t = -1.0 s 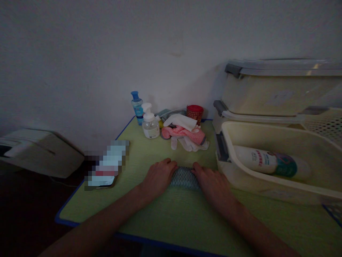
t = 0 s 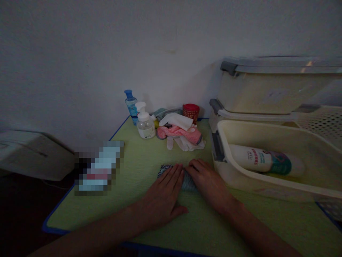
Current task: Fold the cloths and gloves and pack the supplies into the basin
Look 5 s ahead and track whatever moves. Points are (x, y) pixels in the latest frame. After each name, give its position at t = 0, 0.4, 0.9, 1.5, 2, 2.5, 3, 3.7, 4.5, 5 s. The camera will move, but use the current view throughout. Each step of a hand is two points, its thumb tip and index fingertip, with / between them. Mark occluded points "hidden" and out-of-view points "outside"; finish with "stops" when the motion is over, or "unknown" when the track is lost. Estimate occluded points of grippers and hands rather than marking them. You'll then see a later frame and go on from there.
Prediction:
teal textured cloth: (183, 178) (180, 176) (178, 178) (179, 179) (180, 178) (179, 178) (179, 177) (179, 178) (178, 178) (180, 171)
left hand: (187, 208)/(185, 173) (186, 207)/(187, 175) (176, 207)/(179, 168) (169, 204)/(179, 169) (170, 202)/(181, 169) (169, 198)/(180, 169) (163, 210)/(181, 182) (164, 203)/(180, 183) (165, 199)/(178, 169) (166, 173)/(171, 168)
right hand: (192, 173)/(186, 172) (172, 201)/(172, 169) (176, 208)/(177, 169) (183, 210)/(180, 171) (184, 207)/(180, 169) (186, 215)/(180, 171) (196, 223)/(179, 180) (195, 216)/(179, 183) (194, 191)/(181, 173) (195, 176)/(189, 173)

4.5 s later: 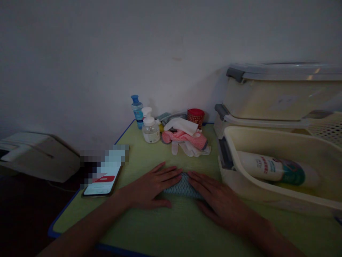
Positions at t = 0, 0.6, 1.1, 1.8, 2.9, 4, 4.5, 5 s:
teal textured cloth: (184, 186) (186, 178) (184, 189) (190, 200) (196, 184) (198, 178) (196, 176) (195, 175)
left hand: (171, 207)/(184, 176) (172, 180)/(178, 174) unknown
right hand: (201, 200)/(187, 180) (202, 184)/(195, 180) (196, 191)/(189, 177) (197, 216)/(188, 205) (195, 186)/(192, 181) (202, 174)/(202, 170) (197, 177)/(197, 170) (197, 178)/(204, 168)

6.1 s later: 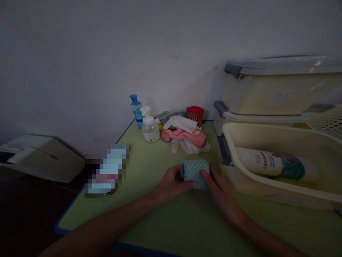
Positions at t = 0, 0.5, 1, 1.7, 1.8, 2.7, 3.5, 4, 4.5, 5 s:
teal textured cloth: (195, 173) (191, 181) (190, 190) (195, 192) (195, 190) (193, 179) (196, 183) (197, 187) (191, 168) (194, 176)
left hand: (200, 185)/(195, 171) (184, 164)/(187, 171) (183, 166)/(182, 177) (189, 168)/(190, 180) (192, 168)/(193, 178) (189, 166)/(188, 179) (200, 191)/(197, 181) (192, 191)/(194, 198) (191, 175)/(191, 174) (186, 177)/(192, 187)
right hand: (201, 169)/(197, 171) (194, 178)/(195, 181) (189, 190)/(192, 193) (196, 177)/(196, 193) (197, 177)/(198, 192) (191, 188)/(188, 178) (199, 172)/(200, 183) (203, 180)/(197, 186) (197, 182)/(194, 178) (196, 190)/(195, 204)

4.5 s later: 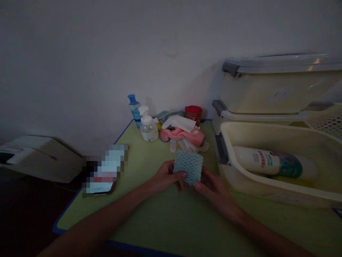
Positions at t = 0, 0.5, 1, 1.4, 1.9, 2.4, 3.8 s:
teal textured cloth: (189, 167) (191, 175) (191, 173) (185, 163) (191, 171) (231, 185) (280, 195)
cream plastic basin with gray latches: (283, 164) (283, 164) (283, 164) (283, 164) (283, 164) (283, 164) (271, 200)
left hand: (188, 174)/(189, 173) (183, 176)/(189, 186) (187, 169)/(187, 163) (185, 164)/(184, 160) (186, 174)/(193, 165) (216, 215)/(245, 200) (267, 249)/(240, 230)
right hand: (194, 181)/(192, 177) (193, 189)/(192, 203) (187, 189)/(192, 186) (194, 191)/(183, 185) (199, 189)/(202, 181) (247, 207)/(265, 174) (286, 193)/(289, 175)

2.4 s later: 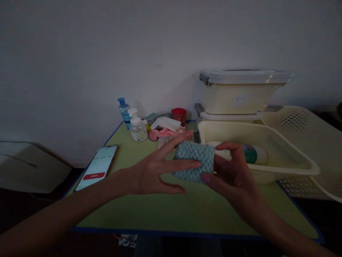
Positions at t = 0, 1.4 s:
teal textured cloth: (194, 161) (231, 169)
cream plastic basin with gray latches: (248, 152) (233, 178)
left hand: (185, 184)/(201, 169) (214, 200)/(203, 195)
right hand: (201, 172)/(216, 152) (232, 166)/(239, 156)

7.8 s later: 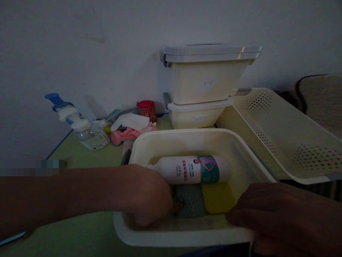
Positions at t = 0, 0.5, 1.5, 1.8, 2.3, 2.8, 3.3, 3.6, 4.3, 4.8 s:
cream plastic basin with gray latches: hidden (196, 185) (212, 143) (210, 142) (216, 139) stops
green cloth with gray trim: (119, 114) (119, 114) (119, 114) (119, 114) (119, 114) (119, 114) (121, 118) (123, 116) (128, 102) (123, 100)
white wipe: (132, 122) (132, 122) (132, 122) (132, 122) (132, 122) (128, 128) (103, 131) stops
pink cloth with gray trim: (132, 135) (132, 135) (132, 135) (132, 135) (132, 135) (132, 138) (105, 144) stops

